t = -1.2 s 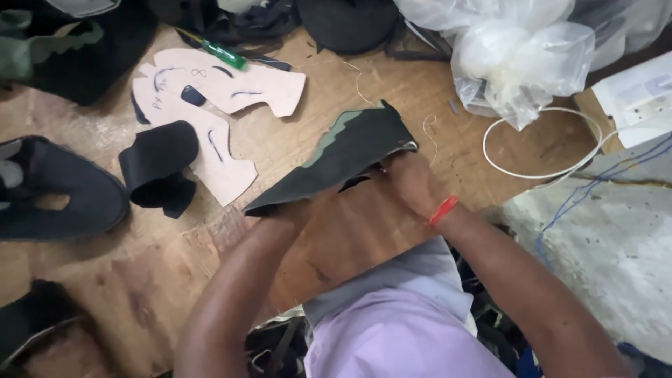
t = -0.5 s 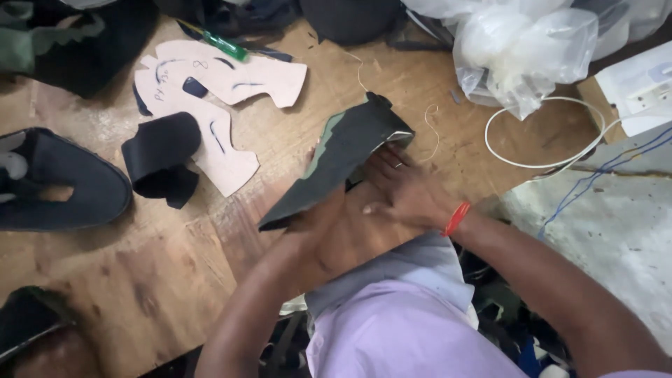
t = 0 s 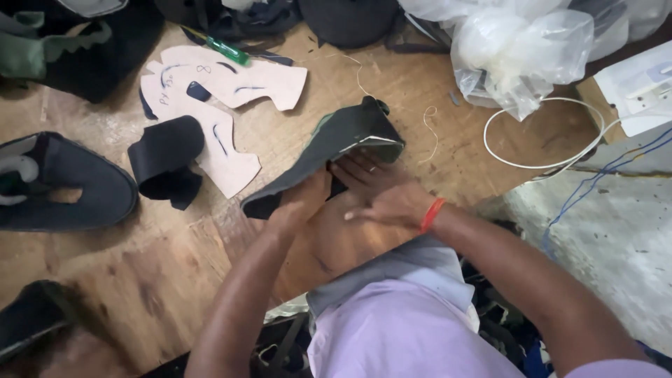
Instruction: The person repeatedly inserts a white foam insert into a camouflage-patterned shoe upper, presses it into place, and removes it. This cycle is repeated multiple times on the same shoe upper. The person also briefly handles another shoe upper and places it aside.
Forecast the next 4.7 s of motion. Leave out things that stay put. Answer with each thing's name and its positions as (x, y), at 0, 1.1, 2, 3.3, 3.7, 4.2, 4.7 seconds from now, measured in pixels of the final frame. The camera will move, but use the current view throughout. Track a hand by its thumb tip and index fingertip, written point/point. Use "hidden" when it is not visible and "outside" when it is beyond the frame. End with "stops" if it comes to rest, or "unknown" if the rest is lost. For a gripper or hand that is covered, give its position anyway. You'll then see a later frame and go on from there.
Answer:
dark green camouflage shoe upper: (328, 150) (339, 152) (407, 134) (401, 130) (399, 130) (403, 127) (406, 141)
left hand: (328, 171)/(325, 154) (390, 206)/(383, 175) (385, 187)/(367, 128) (351, 152)/(353, 137) (359, 158)/(362, 142) (353, 178)/(352, 180) (377, 195)/(372, 153)
right hand: (346, 218)/(337, 166) (377, 179)/(368, 170) (402, 155)/(378, 135) (362, 146)/(369, 120) (378, 120)/(378, 109) (385, 133)/(379, 107) (395, 155)/(385, 133)

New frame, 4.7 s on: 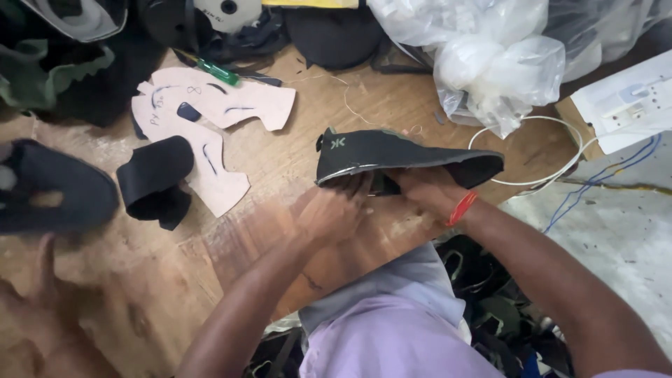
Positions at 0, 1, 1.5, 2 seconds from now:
left hand: (371, 210)/(366, 169) (390, 243)/(371, 197) (392, 236)/(372, 193) (391, 234)/(385, 224)
right hand: (388, 171)/(378, 149) (362, 185)/(345, 175) (371, 183)/(345, 170) (358, 193)/(348, 180)

